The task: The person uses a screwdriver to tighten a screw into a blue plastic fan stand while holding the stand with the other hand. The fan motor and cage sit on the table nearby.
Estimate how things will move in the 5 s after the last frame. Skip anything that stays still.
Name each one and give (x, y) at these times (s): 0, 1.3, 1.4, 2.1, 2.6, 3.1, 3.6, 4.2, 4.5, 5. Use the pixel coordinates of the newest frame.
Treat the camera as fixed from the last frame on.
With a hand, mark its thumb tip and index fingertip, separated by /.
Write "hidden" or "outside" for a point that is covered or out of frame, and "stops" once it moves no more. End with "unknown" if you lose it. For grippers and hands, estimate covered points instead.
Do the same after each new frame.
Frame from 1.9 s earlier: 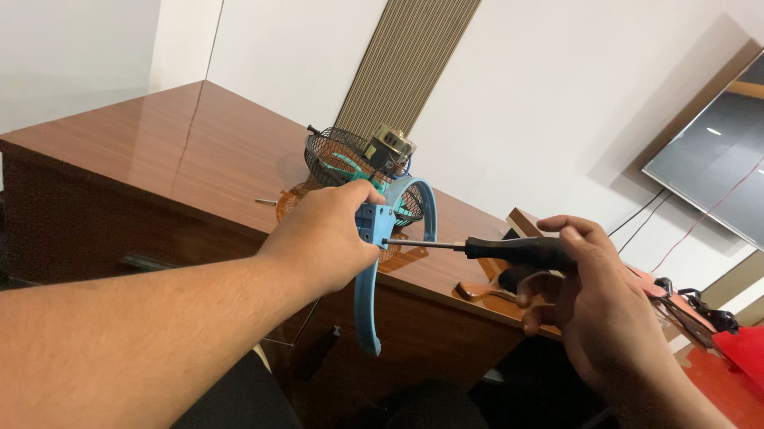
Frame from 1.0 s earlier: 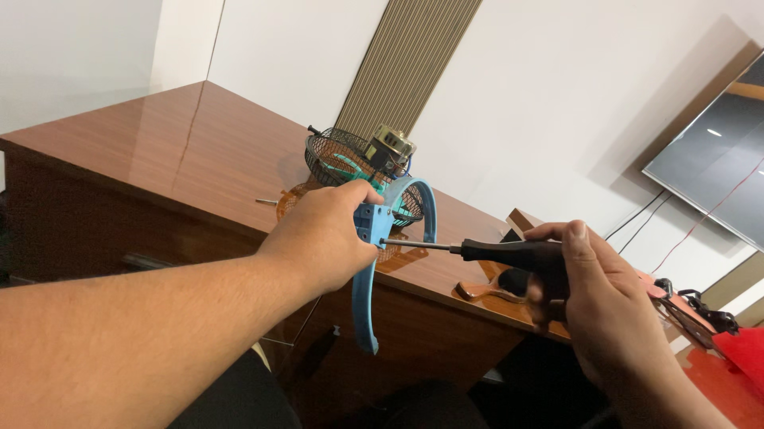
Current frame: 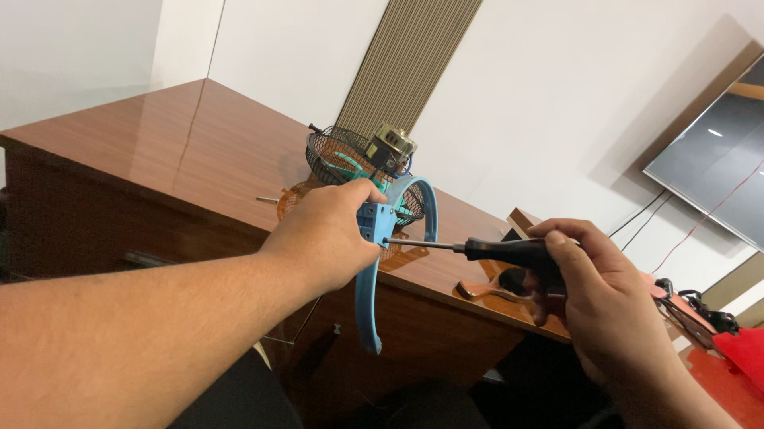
right hand: (554, 234)/(533, 235) (569, 226)/(531, 236) (554, 236)/(530, 234) (568, 243)/(546, 226) (573, 233)/(535, 242) (564, 235)/(536, 240) (560, 230)/(537, 230) (555, 240)/(546, 226) (569, 228)/(535, 238) (560, 248)/(542, 229)

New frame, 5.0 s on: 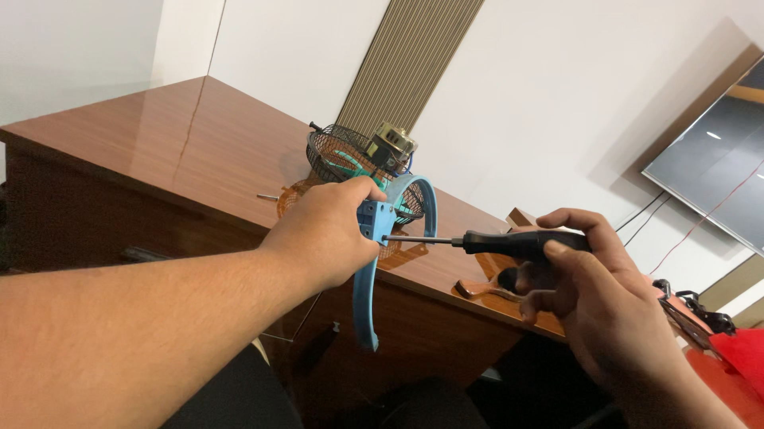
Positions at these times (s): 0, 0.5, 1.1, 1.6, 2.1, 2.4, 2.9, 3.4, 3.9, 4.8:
blue plastic fan stand: (380, 222) (381, 224) (362, 234) (359, 237) (359, 232) (379, 229) stops
black-handled screwdriver: (487, 243) (490, 242) (463, 256) (456, 262) (457, 260) (489, 246) stops
left hand: (375, 244)/(377, 205) (369, 245)/(377, 205) (354, 255)/(361, 221) (350, 257)/(356, 225) (343, 253)/(352, 213) (369, 246)/(380, 209) (361, 244)/(374, 210) (366, 241)/(378, 205) (366, 240)/(379, 208) (371, 240)/(378, 212)
right hand: (560, 249)/(543, 230) (556, 254)/(549, 220) (527, 245)/(509, 240) (522, 249)/(497, 253) (530, 245)/(499, 253) (558, 247)/(551, 226) (558, 232)/(528, 237) (554, 229)/(533, 235) (558, 232)/(527, 235) (571, 226)/(539, 231)

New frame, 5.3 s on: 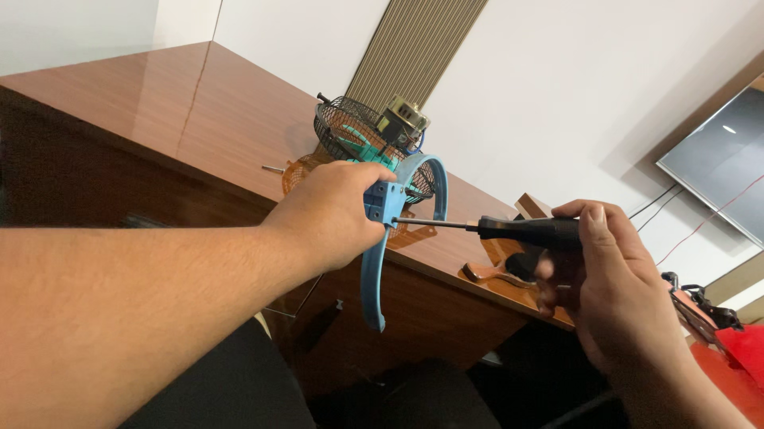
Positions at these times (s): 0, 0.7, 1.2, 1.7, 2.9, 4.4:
black-handled screwdriver: (504, 229) (510, 226) (511, 227) (502, 231) (493, 242) (503, 227)
right hand: (592, 213)/(551, 218) (584, 233)/(578, 212) (585, 238)/(580, 207) (570, 246)/(564, 217) (559, 231)/(540, 228) (582, 233)/(570, 211)

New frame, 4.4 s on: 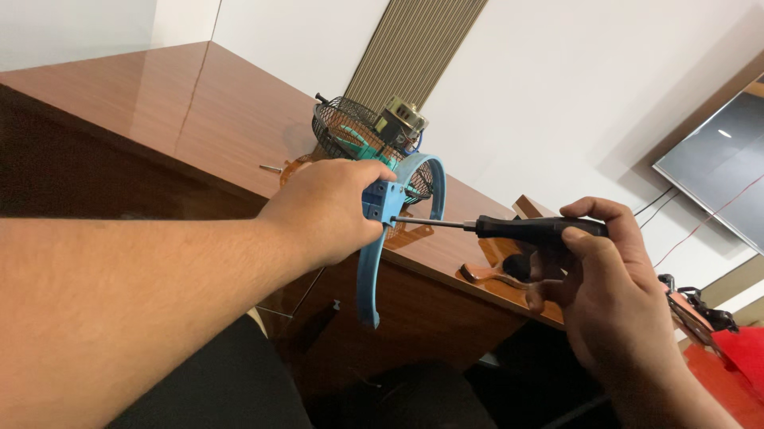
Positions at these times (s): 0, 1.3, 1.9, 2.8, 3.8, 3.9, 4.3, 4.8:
blue plastic fan stand: (389, 203) (366, 215) (369, 214) stops
black-handled screwdriver: (500, 228) (466, 244) (471, 244) (475, 239) (477, 242) (477, 242) (481, 233) (478, 241)
left hand: (377, 223)/(387, 187) (350, 244)/(360, 214) (355, 242)/(364, 200) (359, 237)/(368, 198) (357, 238)/(366, 213) (360, 234)/(367, 208) (359, 235)/(367, 207) (359, 237)/(363, 221)
right hand: (579, 234)/(567, 212) (527, 245)/(515, 231) (532, 234)/(509, 238) (561, 221)/(520, 231) (560, 220)/(513, 229) (549, 234)/(524, 230) (543, 250)/(539, 212) (544, 232)/(521, 233)

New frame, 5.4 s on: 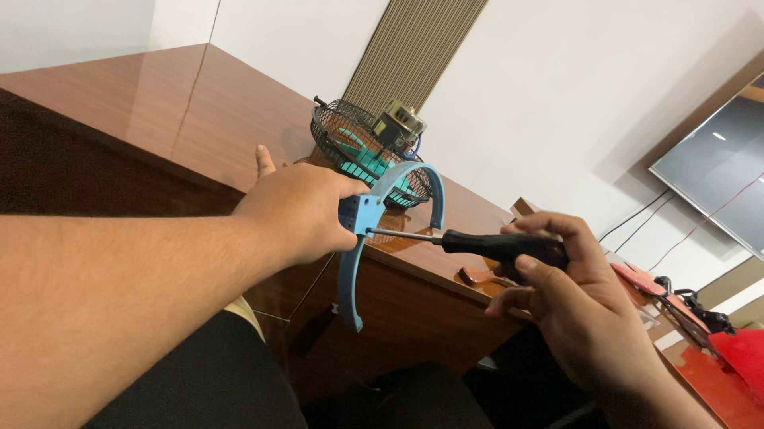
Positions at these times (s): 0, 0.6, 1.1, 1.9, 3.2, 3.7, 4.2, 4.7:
right hand: (536, 265)/(524, 231) (539, 249)/(529, 211) (540, 232)/(516, 235) (555, 244)/(542, 217) (531, 257)/(523, 233) (508, 267)/(498, 249) (539, 233)/(503, 240) (512, 267)/(512, 235)

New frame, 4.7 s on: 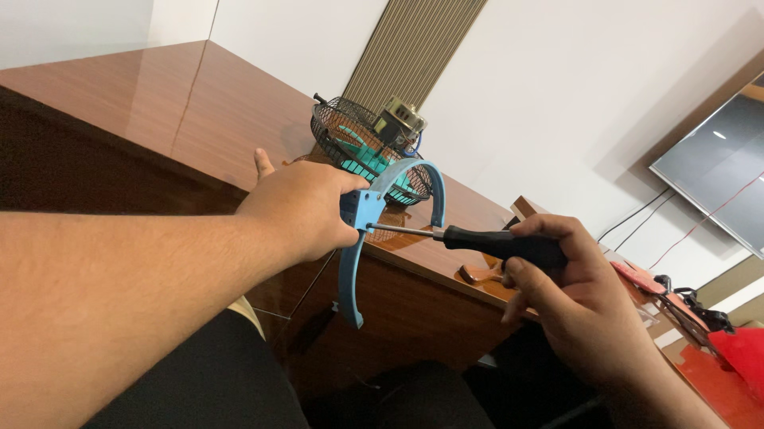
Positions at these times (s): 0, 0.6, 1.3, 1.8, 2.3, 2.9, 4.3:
right hand: (513, 266)/(513, 234) (532, 244)/(528, 223) (544, 244)/(535, 234) (556, 229)/(518, 234) (535, 258)/(531, 225) (542, 255)/(540, 222) (532, 246)/(516, 229)

